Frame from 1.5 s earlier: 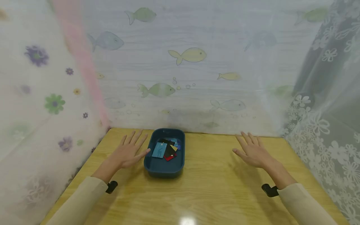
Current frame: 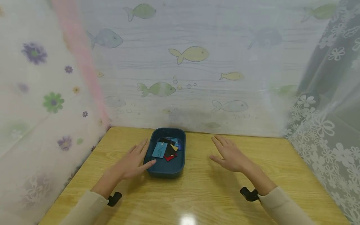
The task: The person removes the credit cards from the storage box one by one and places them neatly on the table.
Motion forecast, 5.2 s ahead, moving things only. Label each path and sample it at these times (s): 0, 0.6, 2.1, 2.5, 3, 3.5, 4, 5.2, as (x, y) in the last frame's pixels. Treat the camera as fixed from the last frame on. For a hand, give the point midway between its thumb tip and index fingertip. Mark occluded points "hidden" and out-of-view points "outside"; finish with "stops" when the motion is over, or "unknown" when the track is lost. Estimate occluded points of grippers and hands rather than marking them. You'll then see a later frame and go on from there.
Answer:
right hand: (210, 146) (200, 148) (175, 148) (167, 149) (159, 147) (159, 147) (161, 150) (166, 146)

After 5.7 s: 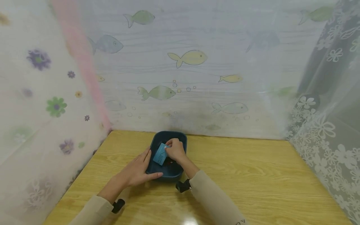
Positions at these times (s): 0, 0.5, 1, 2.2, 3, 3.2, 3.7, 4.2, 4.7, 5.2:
light blue VIP card: (161, 154) (164, 157) (169, 159) (178, 164) (180, 166) (181, 165) (190, 160) (197, 157) (201, 151) (201, 147)
right hand: (164, 146) (167, 148) (171, 152) (181, 156) (184, 161) (185, 160) (194, 155) (201, 152) (204, 147) (205, 143)

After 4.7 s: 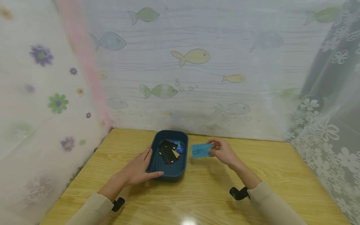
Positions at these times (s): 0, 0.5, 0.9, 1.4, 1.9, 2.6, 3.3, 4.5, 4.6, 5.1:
right hand: (206, 147) (206, 143) (208, 142) (209, 143) (208, 144) (208, 145) (207, 143) (206, 144) (205, 144) (196, 147)

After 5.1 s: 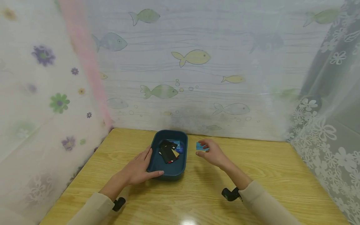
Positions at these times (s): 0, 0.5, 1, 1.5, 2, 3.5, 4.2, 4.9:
black card: (168, 154) (168, 154) (168, 154) (168, 154) (165, 152) (164, 150) (164, 149) (167, 146)
right hand: (196, 147) (188, 150) (177, 153) (167, 153) (166, 153) (166, 149) (166, 147) (169, 143)

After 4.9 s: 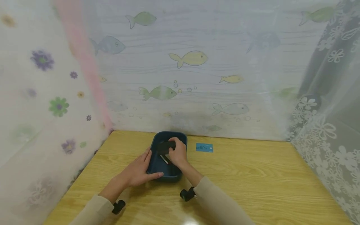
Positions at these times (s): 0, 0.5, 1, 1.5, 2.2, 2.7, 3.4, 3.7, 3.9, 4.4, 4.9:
black card: (167, 148) (175, 149) (181, 148) (186, 149) (198, 147) (209, 147) (222, 150) stops
right hand: (168, 144) (177, 144) (183, 145) (188, 145) (199, 143) (211, 143) (224, 146) stops

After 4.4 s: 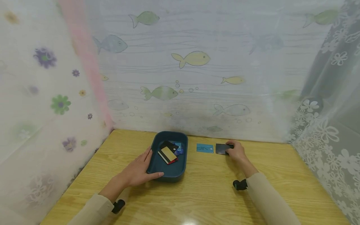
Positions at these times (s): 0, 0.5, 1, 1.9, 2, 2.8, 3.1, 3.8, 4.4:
right hand: (225, 147) (225, 147) (225, 147) (224, 148) (225, 148) (226, 146) (219, 148) (201, 152) (186, 151)

